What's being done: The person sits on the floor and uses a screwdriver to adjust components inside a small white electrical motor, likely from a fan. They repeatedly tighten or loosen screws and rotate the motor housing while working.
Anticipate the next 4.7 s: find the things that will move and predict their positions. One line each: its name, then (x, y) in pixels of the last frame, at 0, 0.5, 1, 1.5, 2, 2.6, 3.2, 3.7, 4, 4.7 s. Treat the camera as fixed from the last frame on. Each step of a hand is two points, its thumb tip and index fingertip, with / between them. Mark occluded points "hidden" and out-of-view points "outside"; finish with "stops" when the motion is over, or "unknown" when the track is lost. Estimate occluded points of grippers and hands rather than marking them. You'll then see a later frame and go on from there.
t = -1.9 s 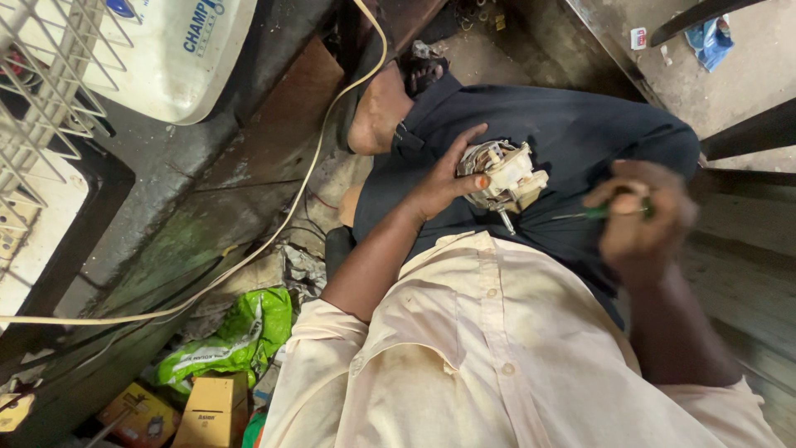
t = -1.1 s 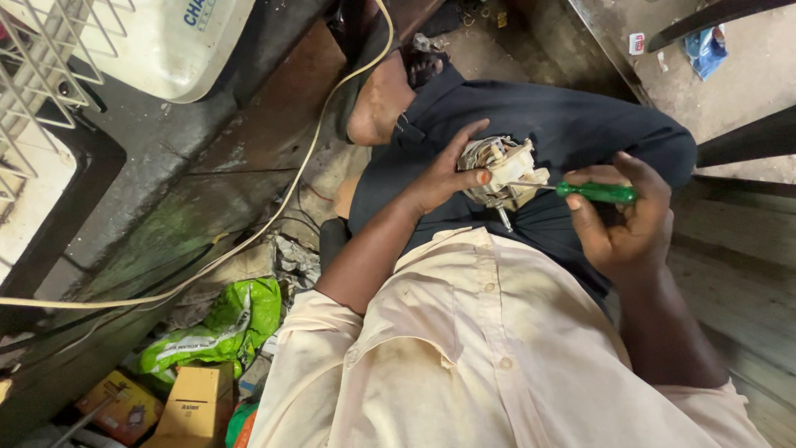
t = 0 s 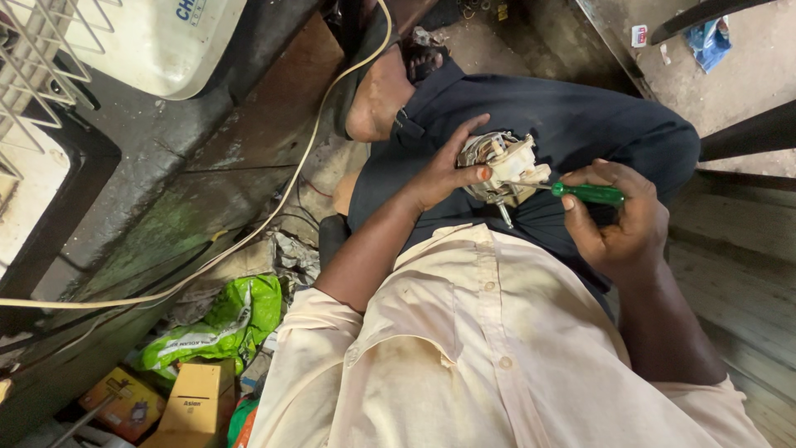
green-handled screwdriver: (567, 190) (565, 192) (563, 187) (555, 182) (554, 189) (553, 192) (550, 199) (558, 194) stops
right hand: (571, 191)/(601, 167) (566, 196)/(591, 176) (566, 194)/(584, 163) (559, 192)/(568, 152) (556, 199)/(565, 165) (556, 204)/(557, 177) (538, 208)/(559, 185) (545, 205)/(571, 182) (537, 201)/(576, 181) (541, 208)/(580, 185)

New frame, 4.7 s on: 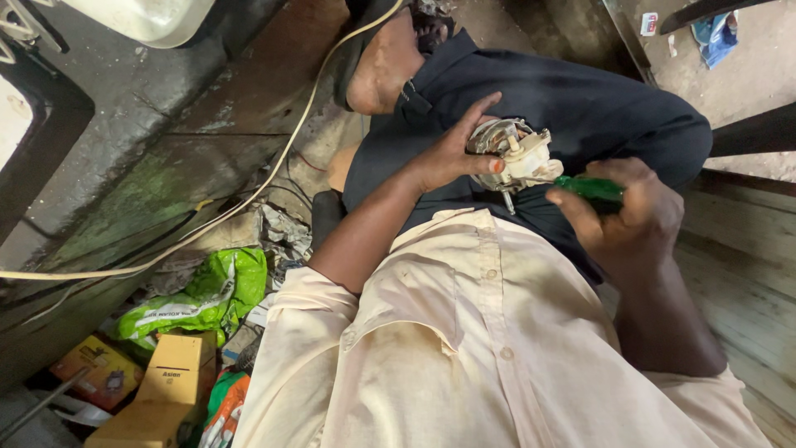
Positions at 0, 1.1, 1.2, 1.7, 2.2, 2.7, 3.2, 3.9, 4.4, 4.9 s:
small white electric motor: (514, 156) (512, 154) (513, 154) (511, 153) (511, 153) (510, 155) (506, 164) (490, 168) (466, 144) (458, 141)
green-handled screwdriver: (572, 184) (571, 185) (568, 191) (564, 191) (568, 186) (570, 187) (578, 190) (577, 197) (658, 159) (583, 156)
left hand: (501, 170)/(497, 96) (500, 170)/(496, 95) (499, 169)/(497, 93) (498, 170)/(496, 93) (498, 171)/(495, 94) (497, 171)/(495, 95) (494, 177)/(493, 105) (481, 179)/(487, 114) (435, 120)/(473, 108) (415, 112)/(468, 113)
right hand: (554, 195)/(599, 173) (557, 194)/(590, 161) (545, 198)/(583, 168) (546, 204)/(584, 168) (554, 201)/(595, 161) (553, 193)/(591, 154) (553, 196)/(589, 149) (558, 213)/(586, 153) (659, 154)/(725, 91) (578, 126)/(580, 100)

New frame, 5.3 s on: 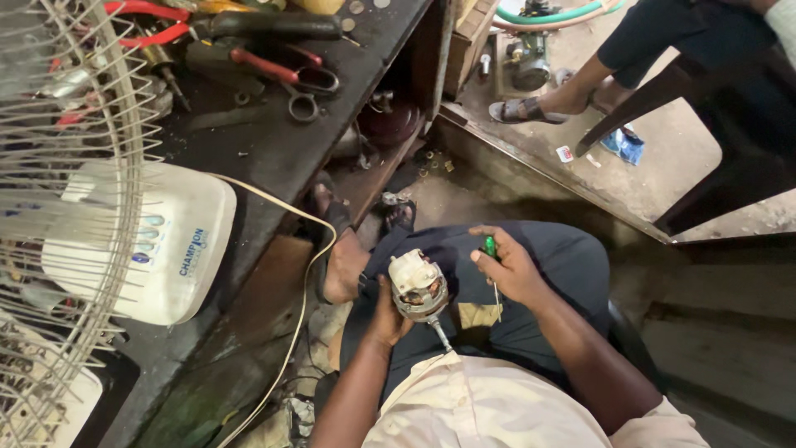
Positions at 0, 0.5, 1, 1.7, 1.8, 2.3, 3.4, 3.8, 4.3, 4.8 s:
small white electric motor: (418, 285) (423, 286) (425, 284) (423, 284) (423, 284) (422, 284) (436, 287) (440, 294) (402, 295) (414, 280)
green-handled screwdriver: (493, 264) (491, 260) (488, 260) (484, 263) (485, 264) (482, 265) (347, 163) (337, 136) (417, 244) (519, 305)
left hand: (379, 273)/(421, 260) (384, 274)/(426, 263) (388, 272)/(427, 264) (386, 269)/(427, 262) (386, 268)/(427, 261) (387, 266)/(428, 260) (397, 270)/(434, 259) (404, 271)/(434, 265) (376, 262)/(408, 258) (383, 257)/(428, 250)
right hand: (476, 256)/(473, 233) (473, 256)/(471, 234) (470, 257)/(467, 235) (466, 257)/(463, 235) (466, 257)/(463, 235) (464, 259)/(462, 235) (277, 182)/(258, 161) (261, 155)/(254, 144) (403, 251)/(400, 233) (500, 309)/(496, 303)

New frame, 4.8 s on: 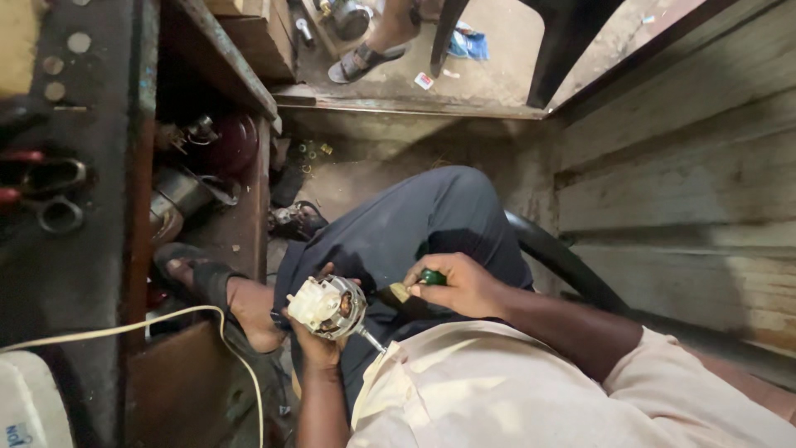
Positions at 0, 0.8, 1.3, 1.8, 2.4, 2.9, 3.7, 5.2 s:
small white electric motor: (328, 307) (362, 250) (388, 245) (392, 263) (392, 268) (381, 259) stops
green-handled screwdriver: (430, 277) (436, 259) (441, 245) (442, 254) (436, 264) (421, 262) (412, 254) (412, 257)
left hand: (280, 311)/(330, 266) (319, 243)/(365, 225) (347, 232)/(389, 220) (355, 245)/(398, 229) (361, 253)/(400, 234) (349, 237)/(393, 227) (344, 235)/(387, 228) (345, 232)/(386, 226)
right hand: (415, 293)/(409, 289) (417, 270)/(414, 266) (423, 248)/(421, 242) (422, 256)/(420, 252) (419, 265)/(414, 259) (414, 266)/(402, 256) (411, 264)/(397, 254) (408, 262)/(393, 253)

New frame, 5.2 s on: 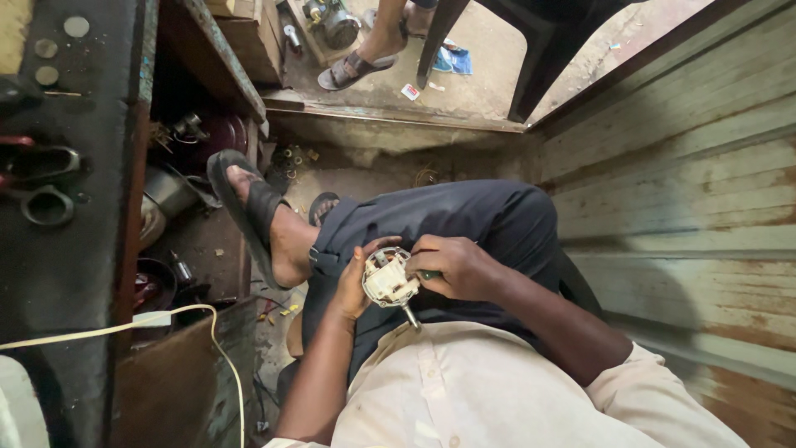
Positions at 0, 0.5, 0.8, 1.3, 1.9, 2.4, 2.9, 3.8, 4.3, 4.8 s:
green-handled screwdriver: (427, 275) (427, 273) (437, 273) (439, 276) (456, 265) (467, 261) (458, 269) (441, 271) (438, 272) (434, 275)
left hand: (355, 244)/(395, 239) (357, 244)/(397, 240) (361, 244)/(402, 240) (367, 248)/(408, 240) stops
right hand: (421, 280)/(407, 270) (426, 282)/(411, 273) (423, 280)/(412, 271) (430, 283)/(422, 273) (446, 272)/(437, 255) (467, 268)/(468, 240) (460, 278)/(465, 242) (443, 281)/(440, 252) (439, 283)/(436, 254) (428, 287)/(428, 261)

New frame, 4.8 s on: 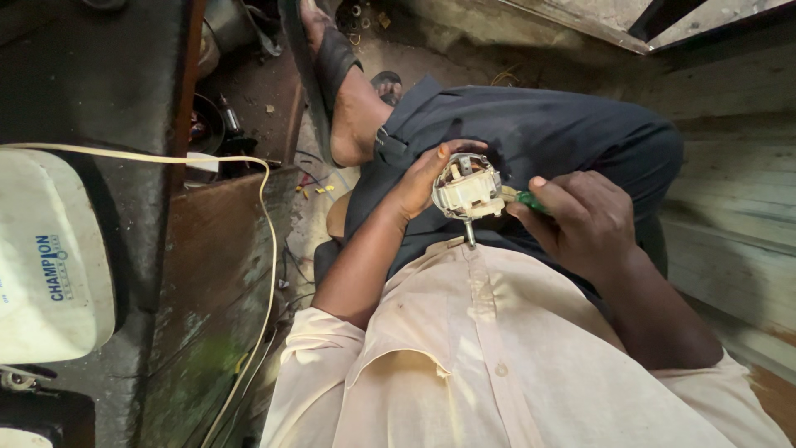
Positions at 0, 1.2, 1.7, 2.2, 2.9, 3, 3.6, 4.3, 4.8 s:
small white electric motor: (468, 188) (471, 187) (482, 178) (469, 190) (466, 191) stops
green-handled screwdriver: (530, 199) (519, 206) (543, 186) (526, 211) (533, 209) (536, 211) (543, 206) (539, 212) (545, 210)
left hand: (443, 143)/(483, 146) (451, 150)/(486, 152) (456, 133)/(487, 133) (444, 151)/(475, 151) stops
right hand: (511, 210)/(534, 181) (520, 215)/(536, 190) (543, 193)/(562, 161) (525, 213)/(552, 185) (528, 215)/(558, 180) (531, 215)/(561, 180) (540, 209)/(579, 178) (524, 212)/(552, 197) (527, 208)/(561, 185)

